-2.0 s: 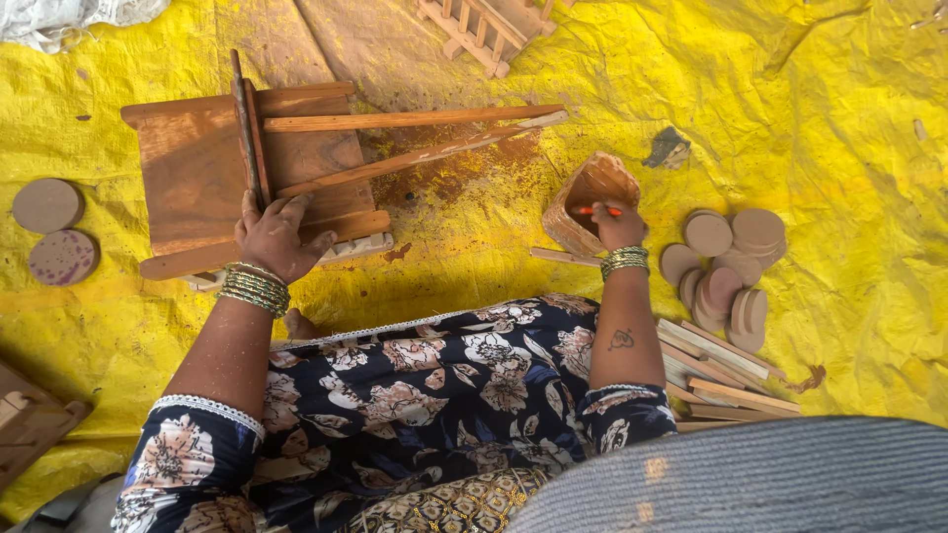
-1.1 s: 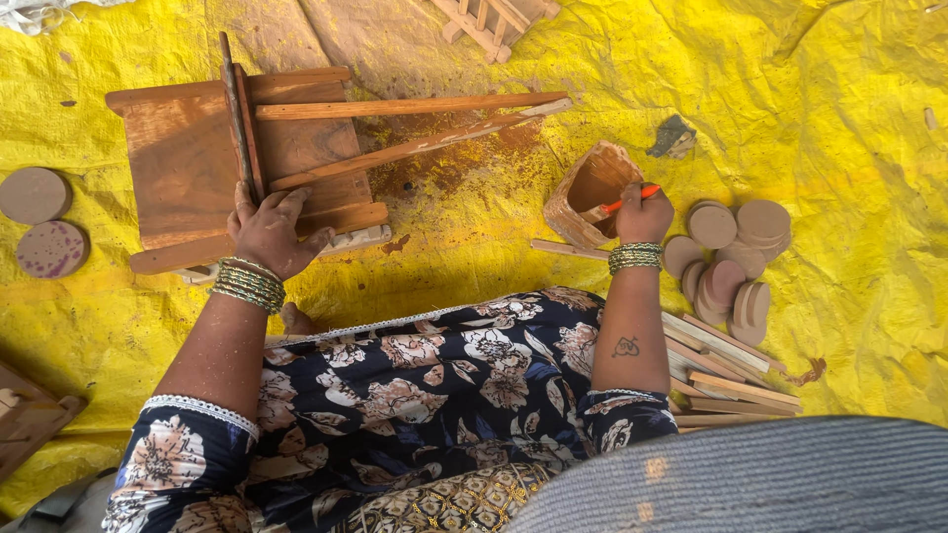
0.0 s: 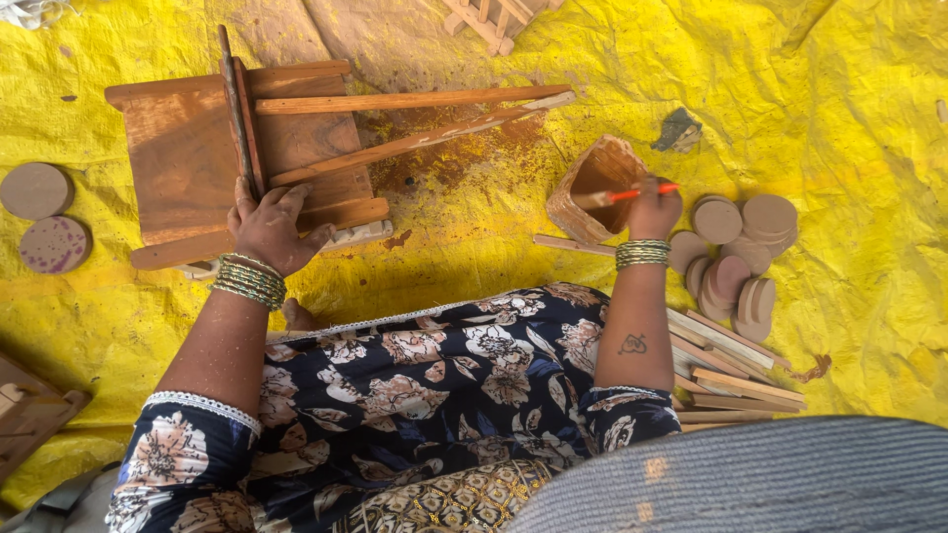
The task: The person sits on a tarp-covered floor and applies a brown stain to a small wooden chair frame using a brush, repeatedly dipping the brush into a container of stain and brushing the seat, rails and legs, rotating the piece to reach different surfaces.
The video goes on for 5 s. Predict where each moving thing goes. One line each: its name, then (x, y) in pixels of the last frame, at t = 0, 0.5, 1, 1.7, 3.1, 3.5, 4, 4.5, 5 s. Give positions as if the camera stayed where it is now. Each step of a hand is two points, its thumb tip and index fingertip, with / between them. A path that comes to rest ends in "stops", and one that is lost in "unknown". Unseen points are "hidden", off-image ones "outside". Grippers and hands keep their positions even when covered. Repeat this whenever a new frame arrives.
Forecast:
paintbrush with orange handle: (622, 195) (619, 193) (625, 191) (485, 174) (446, 182) (544, 152) (426, 196) (468, 180) (544, 158)
right hand: (650, 167)/(638, 176) (642, 168)/(638, 180) (648, 167)/(642, 179) (521, 173)/(509, 177) (451, 200)/(450, 192) (547, 158)/(545, 156) (444, 215)/(439, 208) (471, 192)/(468, 184) (538, 162)/(542, 148)

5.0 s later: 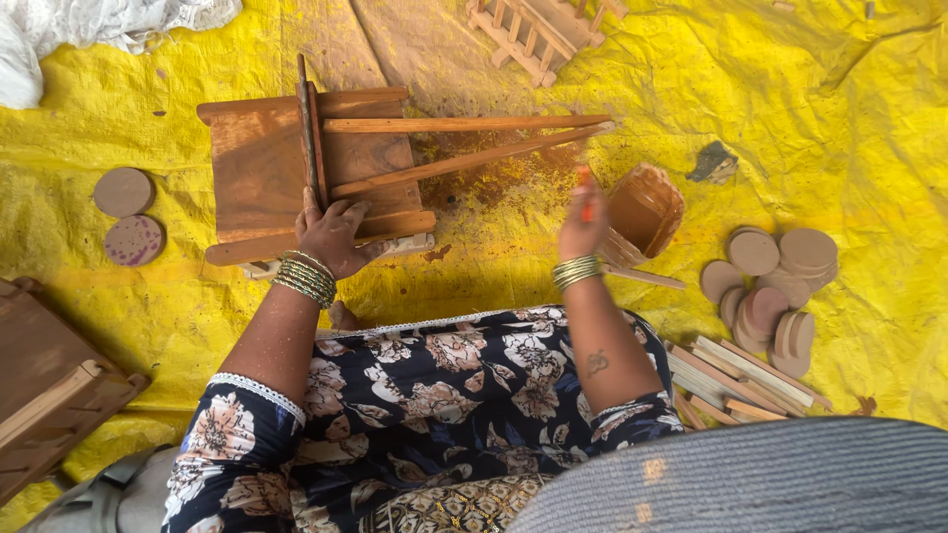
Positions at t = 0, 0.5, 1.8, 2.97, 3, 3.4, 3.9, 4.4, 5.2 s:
paintbrush with orange handle: (585, 181) (598, 173) (570, 173) (498, 201) (503, 198) (524, 188) (590, 172) (566, 175) (585, 190)
right hand: (579, 184)/(583, 171) (593, 179)/(595, 169) (557, 195)/(575, 173) (513, 223)/(514, 205) (514, 223)/(515, 205) (521, 215)/(523, 194) (577, 187)/(589, 175) (559, 187)/(570, 172) (584, 184)/(581, 179)

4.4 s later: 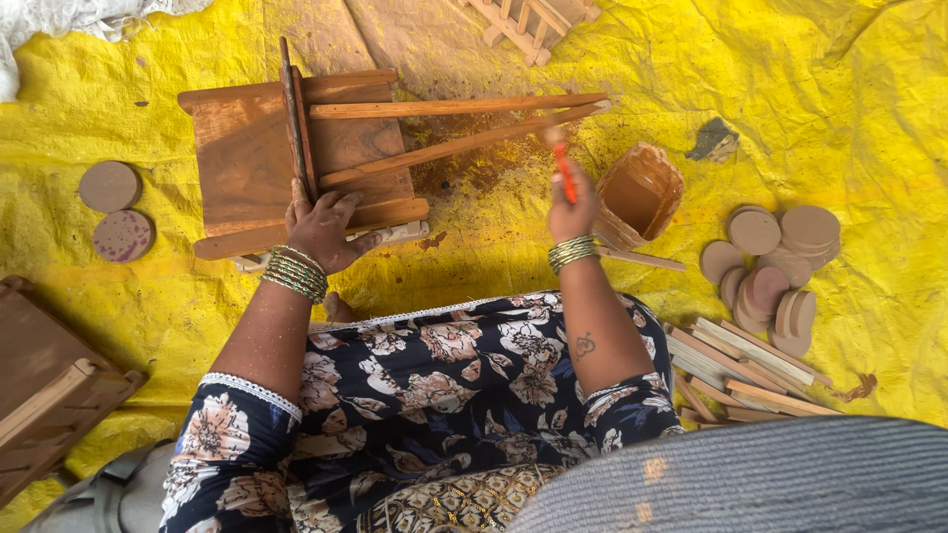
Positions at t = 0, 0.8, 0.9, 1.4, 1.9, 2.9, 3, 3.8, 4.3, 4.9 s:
paintbrush with orange handle: (561, 157) (581, 172) (597, 158) (585, 160) (520, 177) (526, 176) (487, 186) (538, 173) (583, 151) (586, 157)
right hand: (555, 170)/(565, 154) (580, 166)/(577, 160) (590, 164)/(596, 155) (580, 159)/(585, 148) (518, 185)/(519, 181) (523, 184)/(525, 174) (494, 200)/(492, 187) (544, 176)/(540, 169) (581, 163)/(585, 150) (586, 146)/(582, 134)

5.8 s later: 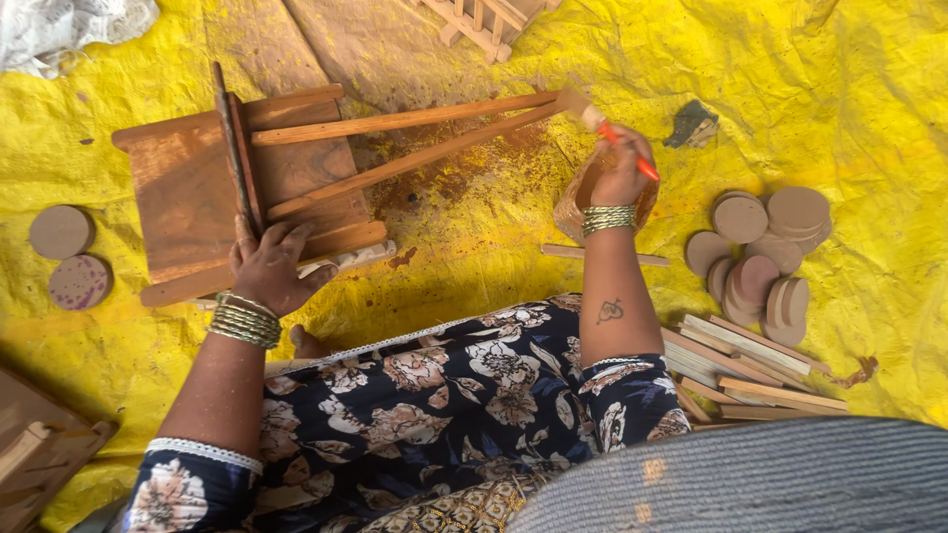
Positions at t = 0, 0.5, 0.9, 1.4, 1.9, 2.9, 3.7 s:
paintbrush with orange handle: (607, 133) (595, 142) (617, 135) (583, 138) (548, 144) (290, 174) (291, 160)
stained wooden frame with two long rails: (261, 187) (262, 185) (261, 185) (261, 186) (261, 185) (242, 200) (224, 201)
left hand: (336, 272)/(308, 222) (336, 271)/(308, 223) (335, 272)/(307, 223) (337, 271)/(308, 223) (336, 273)/(308, 222) (263, 236)/(212, 198) (249, 248)/(226, 229)
right hand: (627, 127)/(616, 122) (606, 134)/(596, 136) (622, 136)/(621, 123) (604, 135)/(594, 127) (565, 130)/(550, 131) (285, 166)/(279, 160) (263, 142)/(282, 137)

